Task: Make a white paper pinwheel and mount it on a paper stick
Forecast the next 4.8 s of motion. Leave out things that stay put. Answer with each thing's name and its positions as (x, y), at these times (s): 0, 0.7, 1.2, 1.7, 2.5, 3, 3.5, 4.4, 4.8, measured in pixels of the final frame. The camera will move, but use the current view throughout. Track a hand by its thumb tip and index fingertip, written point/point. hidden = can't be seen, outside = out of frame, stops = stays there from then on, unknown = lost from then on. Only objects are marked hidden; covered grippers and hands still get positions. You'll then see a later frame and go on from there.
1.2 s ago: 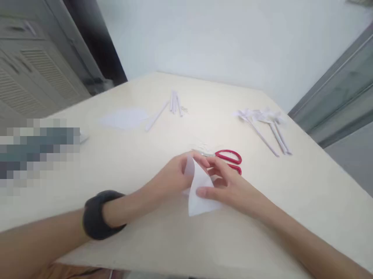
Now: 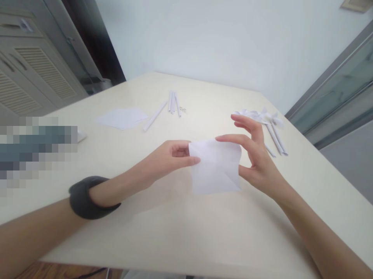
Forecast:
white square paper sheet: (215, 167) (204, 170) (202, 173) (199, 169) (208, 172) (209, 187) (208, 189) (214, 189) (212, 191)
left hand: (199, 162)/(205, 156) (202, 152)/(198, 152) (203, 152)/(206, 158) (203, 152)/(207, 163) (207, 165)/(216, 169) (208, 170)/(214, 159) (207, 173)/(213, 163) (205, 174)/(215, 166) (206, 176)/(215, 165)
right hand: (224, 163)/(219, 143) (220, 171)/(206, 170) (217, 173)/(203, 174) (213, 177)/(207, 179) (210, 172)/(216, 178) (211, 169)/(212, 169) (211, 171)/(210, 176) (215, 164)/(212, 178) (213, 170)/(211, 177)

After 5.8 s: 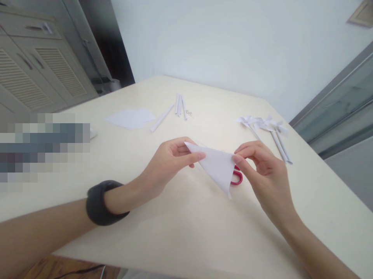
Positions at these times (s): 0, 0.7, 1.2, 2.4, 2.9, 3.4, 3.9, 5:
white square paper sheet: (217, 165) (209, 171) (209, 169) (211, 160) (213, 158) (213, 156) (215, 153) (215, 153)
left hand: (206, 153)/(202, 157) (205, 156)/(200, 159) (202, 148)/(202, 158) (207, 160)/(208, 163) (206, 156)/(205, 160) stops
right hand: (237, 157)/(236, 165) (227, 167)/(227, 174) (228, 169)/(234, 178) (229, 162)/(236, 173) (229, 160)/(237, 169) (233, 159)/(236, 169) stops

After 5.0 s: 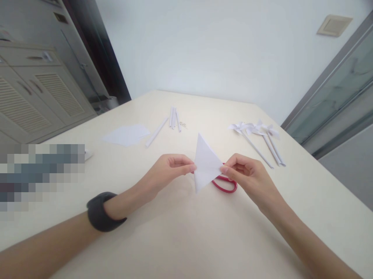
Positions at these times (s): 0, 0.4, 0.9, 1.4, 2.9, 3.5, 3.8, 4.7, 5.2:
white square paper sheet: (205, 164) (206, 163) (206, 163) (208, 160) (215, 156) (214, 155) (213, 156) (214, 156) (208, 163)
left hand: (198, 166)/(196, 172) (198, 168)/(195, 175) (200, 171)/(195, 178) (200, 173)/(196, 178) (201, 178)/(199, 184) (202, 176)/(200, 185) (201, 177)/(200, 185) (203, 186)/(199, 188) (200, 210)/(213, 180)
right hand: (222, 167)/(227, 175) (222, 167)/(226, 175) (223, 166)/(229, 174) (226, 163)/(230, 173) (231, 157)/(236, 167) (231, 157)/(236, 166) (231, 158)/(235, 167) (230, 157)/(235, 165) (225, 163)/(231, 173)

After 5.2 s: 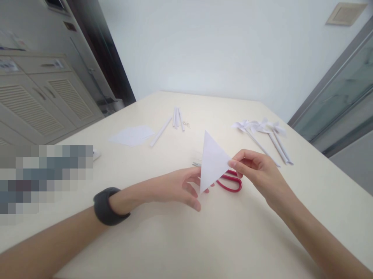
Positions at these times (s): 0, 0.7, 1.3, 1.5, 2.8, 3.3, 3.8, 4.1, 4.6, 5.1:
white square paper sheet: (213, 161) (202, 172) (200, 185) (196, 188) (199, 193) (202, 183) (207, 175) (208, 174) (205, 176) (204, 178)
left hand: (205, 208)/(217, 178) (206, 176)/(213, 169) (209, 184)/(215, 170) (209, 189)/(214, 178) (198, 160)/(202, 170) (207, 182)/(213, 175) (205, 175)/(197, 180) (205, 172)/(199, 177) (204, 174)/(202, 171) (204, 175)/(205, 170)
right hand: (230, 161)/(236, 171) (217, 179)/(220, 185) (214, 186)/(226, 195) (213, 189)/(227, 196) (214, 192)/(228, 202) (214, 186)/(229, 198) (220, 177)/(230, 190) (221, 175)/(229, 189) (216, 181)/(226, 195) (217, 182)/(225, 196)

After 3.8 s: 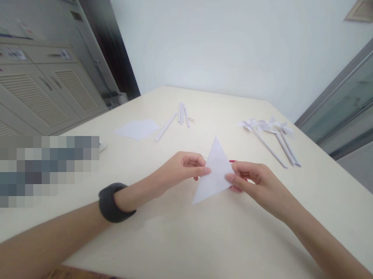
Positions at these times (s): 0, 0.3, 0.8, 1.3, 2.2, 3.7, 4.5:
white square paper sheet: (215, 172) (216, 171) (213, 173) (212, 175) (209, 179) (208, 186) (207, 186)
left hand: (213, 172)/(204, 177) (213, 169)/(206, 174) (212, 171)/(210, 168) (212, 172)/(213, 167) (210, 169)/(206, 170) (208, 168)/(205, 172) (215, 188)/(220, 178)
right hand: (228, 175)/(238, 189) (229, 173)/(237, 187) (224, 179)/(234, 193) (224, 181)/(233, 195) (223, 182)/(231, 196) (223, 186)/(237, 195) (222, 186)/(229, 196)

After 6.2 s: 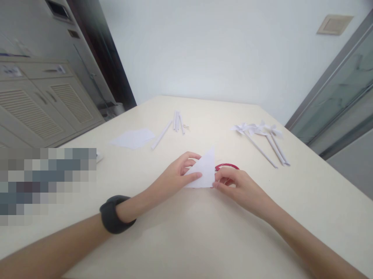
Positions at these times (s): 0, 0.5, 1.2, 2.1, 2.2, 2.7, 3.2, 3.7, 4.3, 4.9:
white square paper sheet: (203, 172) (209, 164) (201, 181) (201, 181) (201, 181) (203, 179) (202, 175) (202, 178) (204, 198) (206, 211)
left hand: (204, 174)/(204, 162) (202, 169)/(204, 165) (208, 180)/(210, 169) (209, 181)/(212, 173) (210, 181)/(212, 173) (208, 178)/(211, 171) (208, 176)/(209, 169) (207, 178)/(210, 172) (211, 193)/(219, 179) (212, 206)/(215, 202)
right hand: (217, 185)/(219, 191) (221, 177)/(221, 185) (221, 183)/(221, 190) (216, 178)/(219, 183) (217, 177)/(219, 182) (219, 176)/(223, 181) (215, 183)/(217, 188) (214, 187)/(221, 193) (213, 186)/(217, 191) (213, 184)/(214, 187)

